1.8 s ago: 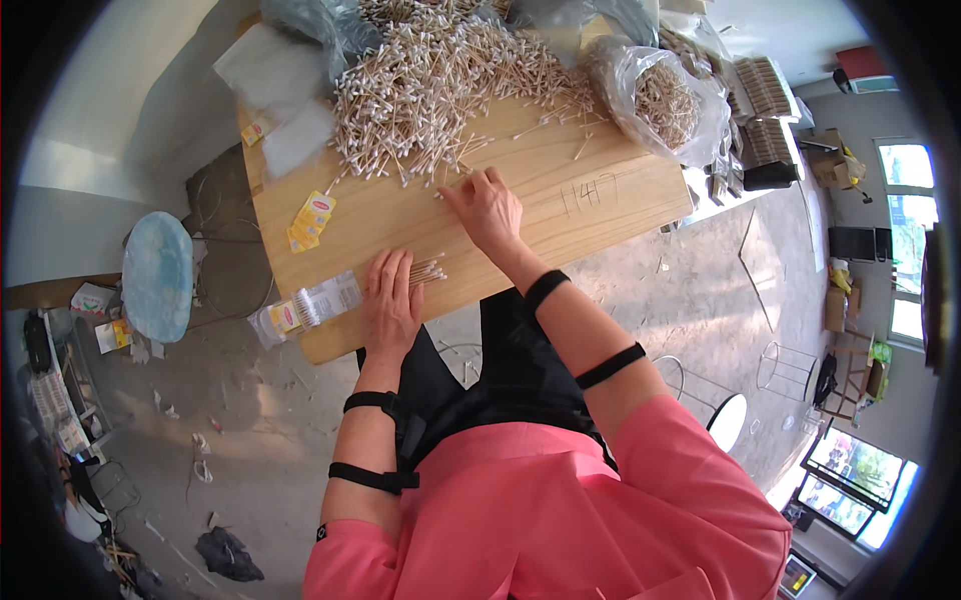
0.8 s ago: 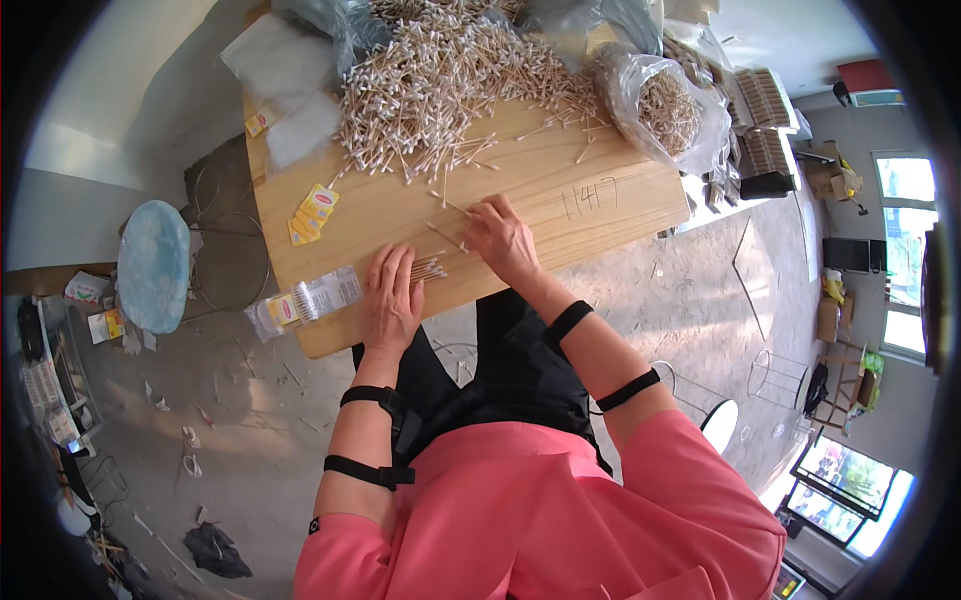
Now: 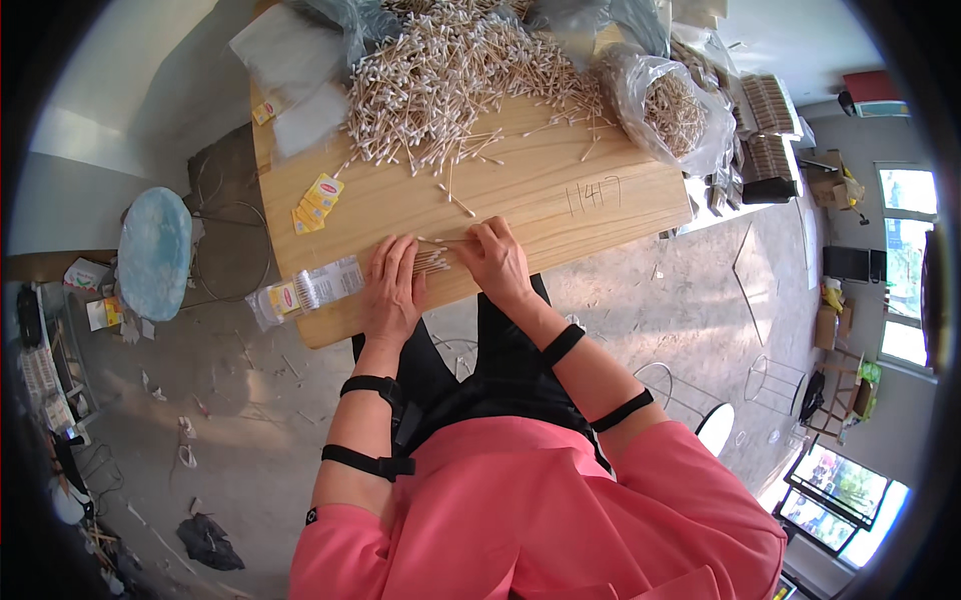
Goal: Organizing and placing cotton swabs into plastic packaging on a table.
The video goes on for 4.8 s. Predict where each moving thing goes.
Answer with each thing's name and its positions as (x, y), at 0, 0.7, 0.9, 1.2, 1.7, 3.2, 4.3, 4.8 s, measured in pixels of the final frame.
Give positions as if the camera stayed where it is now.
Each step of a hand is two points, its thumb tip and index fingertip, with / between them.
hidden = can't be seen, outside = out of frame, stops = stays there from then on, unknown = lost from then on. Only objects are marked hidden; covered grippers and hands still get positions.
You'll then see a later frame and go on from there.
bunch of cotton swabs: (429, 261) (429, 261) (431, 256) (426, 254) (426, 254) (426, 254) (409, 263) (407, 265)
right hand: (466, 243)/(471, 234) (454, 234)/(453, 230) (442, 223)/(446, 219) (468, 186)/(476, 188) (469, 203)/(473, 201) (465, 223)/(458, 211) (425, 280)/(419, 235) (419, 288)/(411, 240)

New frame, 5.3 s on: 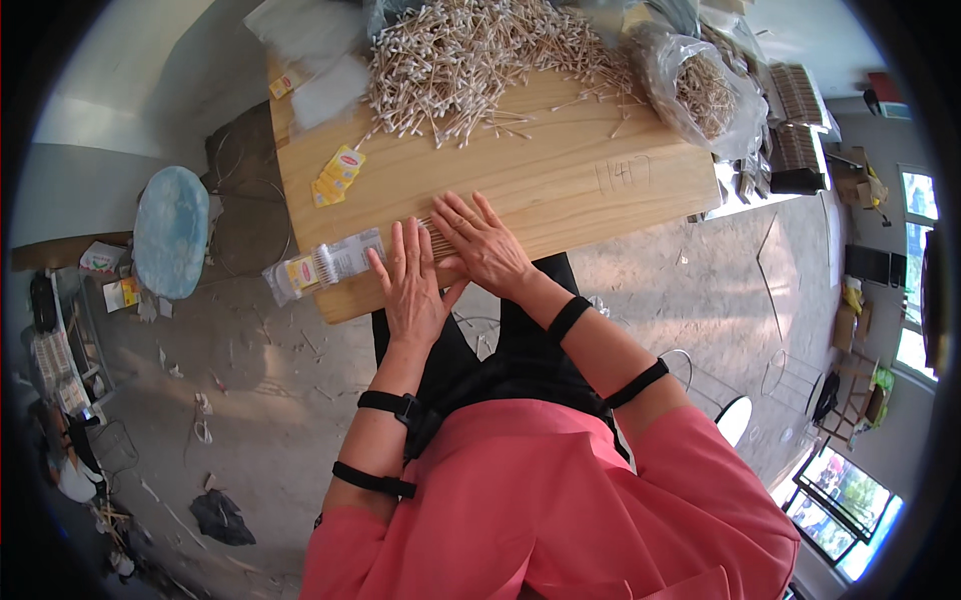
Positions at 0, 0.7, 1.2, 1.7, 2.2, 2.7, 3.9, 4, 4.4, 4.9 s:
bunch of cotton swabs: (435, 237) (442, 232) (444, 229) (441, 230) (442, 227) (442, 231) (440, 224) (442, 223) (437, 223) (386, 242)
left hand: (464, 277)/(421, 227) (460, 273)/(426, 214) (456, 270)/(425, 204) (443, 247)/(402, 199) (421, 224)/(384, 192) (462, 294)/(434, 226) (418, 218)/(388, 185) (419, 211)/(397, 179) (415, 213)/(401, 182) (374, 270)/(342, 239)
right hand: (441, 262)/(436, 211) (457, 247)/(454, 204) (453, 252)/(451, 200) (463, 220)/(456, 185) (475, 204)/(475, 174) (463, 298)/(462, 233) (482, 199)/(482, 168) (473, 194)/(470, 168) (459, 195)/(449, 173) (408, 250)/(398, 206)

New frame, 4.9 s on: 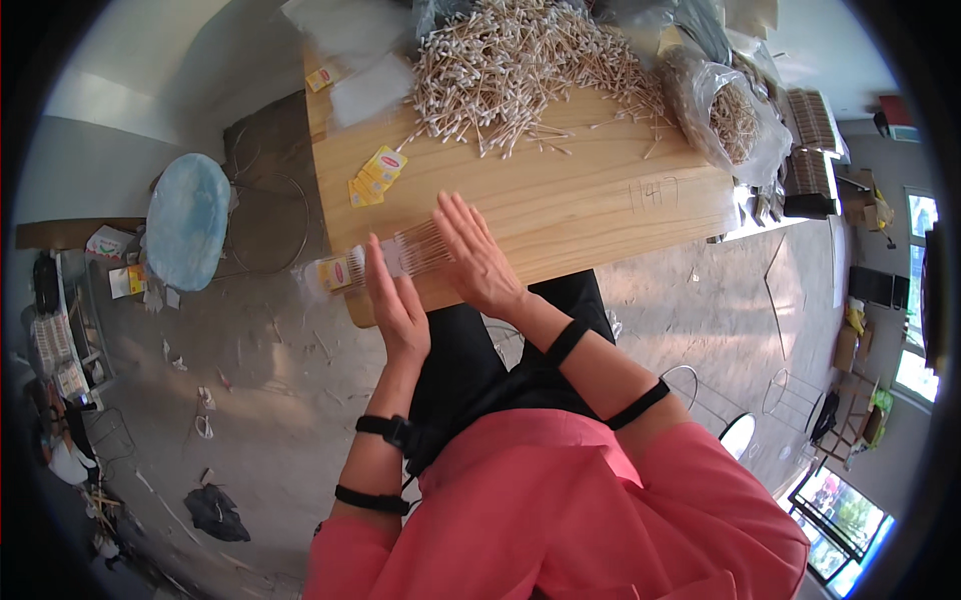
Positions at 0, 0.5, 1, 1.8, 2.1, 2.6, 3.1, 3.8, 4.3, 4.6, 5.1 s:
bunch of cotton swabs: (422, 247) (411, 250) (420, 245) (420, 244) (400, 253) (375, 259) (373, 259) (382, 258) (354, 269) (359, 267) (335, 277)
left hand: (409, 275)/(378, 241) (456, 305)/(406, 241) (457, 304)/(409, 229) (395, 304)/(349, 250) (384, 298)/(346, 250) (378, 298)/(342, 252) (384, 299)/(343, 252) (294, 275)/(280, 266) (318, 268)/(327, 269) (322, 277)/(338, 266) (346, 262)/(351, 264)
right hand: (443, 256)/(436, 211) (423, 265)/(414, 221) (431, 260)/(422, 219) (434, 258)/(424, 219) (413, 269)/(401, 232) (392, 275)/(380, 234) (394, 276)/(381, 234) (408, 227)/(397, 201) (361, 243)/(346, 226) (372, 236)/(357, 220) (348, 245)/(334, 228)

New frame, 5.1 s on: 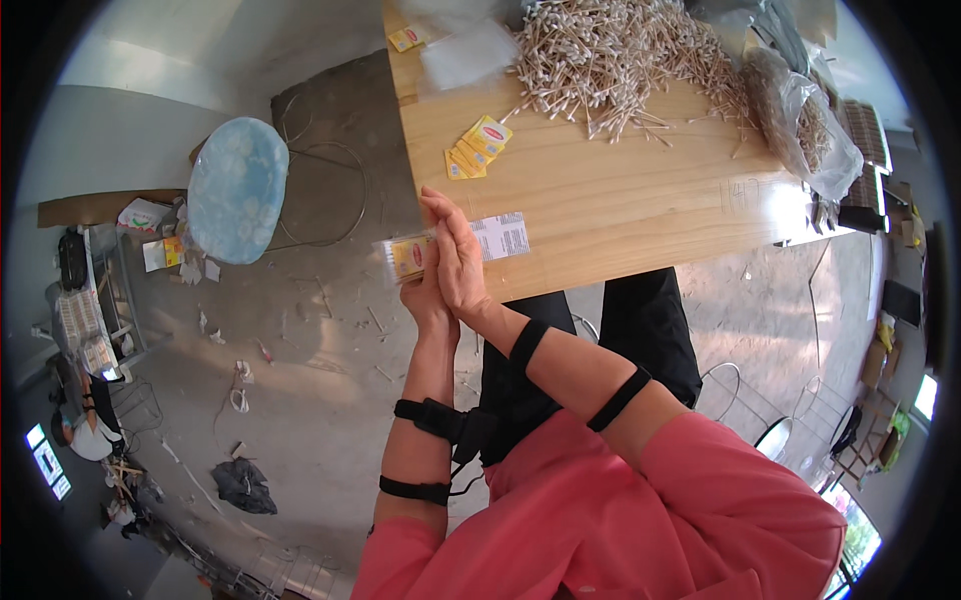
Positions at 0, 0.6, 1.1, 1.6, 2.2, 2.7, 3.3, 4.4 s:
left hand: (434, 238)/(435, 240) (409, 241)/(425, 236) (406, 240)/(425, 237) (406, 239)/(428, 236) (405, 239)/(429, 236) (396, 240)/(420, 234) stops
right hand: (443, 219)/(426, 200) (446, 257)/(434, 228) (447, 269)/(438, 225) (451, 281)/(443, 244) (436, 254)/(446, 226) (453, 247)/(461, 209) (456, 287)/(446, 236) (459, 283)/(452, 232)

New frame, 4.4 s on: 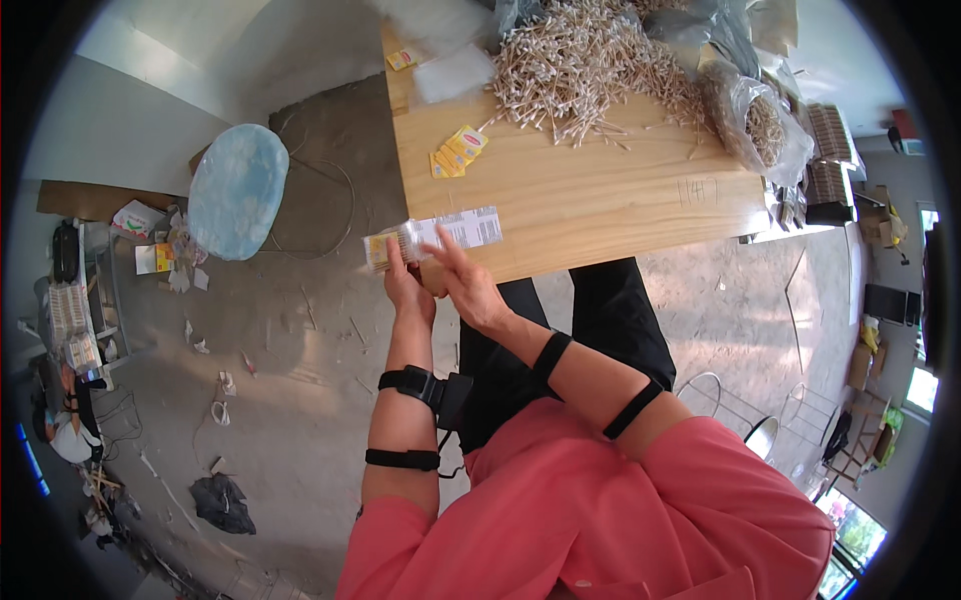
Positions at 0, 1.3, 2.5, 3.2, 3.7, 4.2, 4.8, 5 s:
clear plastic pouch with yellow label: (392, 247) (342, 266) (625, 232) (627, 234) (627, 237) (632, 228) (679, 237) (695, 249)
left hand: (383, 241)/(407, 238) (325, 268)/(337, 259) (617, 230)/(620, 222) (615, 231)/(618, 223) (614, 230)/(615, 224) (621, 223)/(619, 219) (667, 235)/(665, 225) (685, 244)/(684, 234)
right hand: (440, 274)/(434, 227) (505, 278)/(498, 261) (637, 233)/(639, 227) (641, 235)/(641, 228) (642, 233)/(643, 228) (654, 229)/(654, 221) (695, 229)/(693, 225) (710, 236)/(709, 232)

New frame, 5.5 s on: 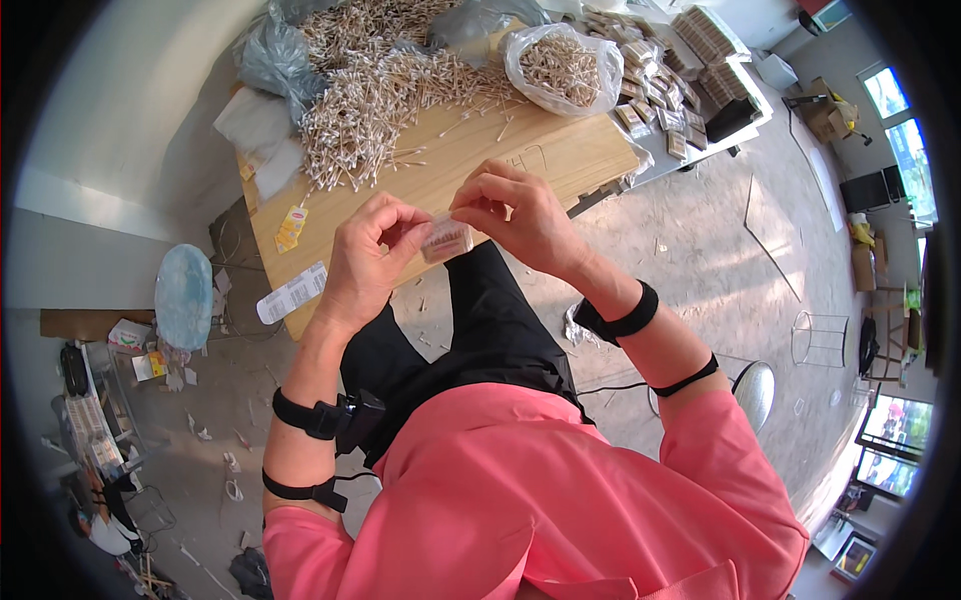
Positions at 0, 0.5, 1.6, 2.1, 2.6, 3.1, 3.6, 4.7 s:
clear plastic pouch with yellow label: (446, 238) (458, 248) (477, 262) (471, 265) (418, 236) (404, 248) (411, 251) (397, 238)
left hand: (425, 231)/(425, 226) (427, 239)/(426, 234) (451, 251)/(445, 247) (453, 247)/(449, 246) (407, 228)/(401, 222) (399, 246)/(397, 241) (403, 246)/(402, 240) (407, 229)/(375, 198)
right hand: (461, 217)/(466, 209) (476, 220)/(479, 215) (497, 233)/(504, 230) (482, 248)/(486, 240) (419, 225)/(420, 217) (418, 248)/(416, 241) (424, 245)/(421, 240) (438, 212)/(421, 198)

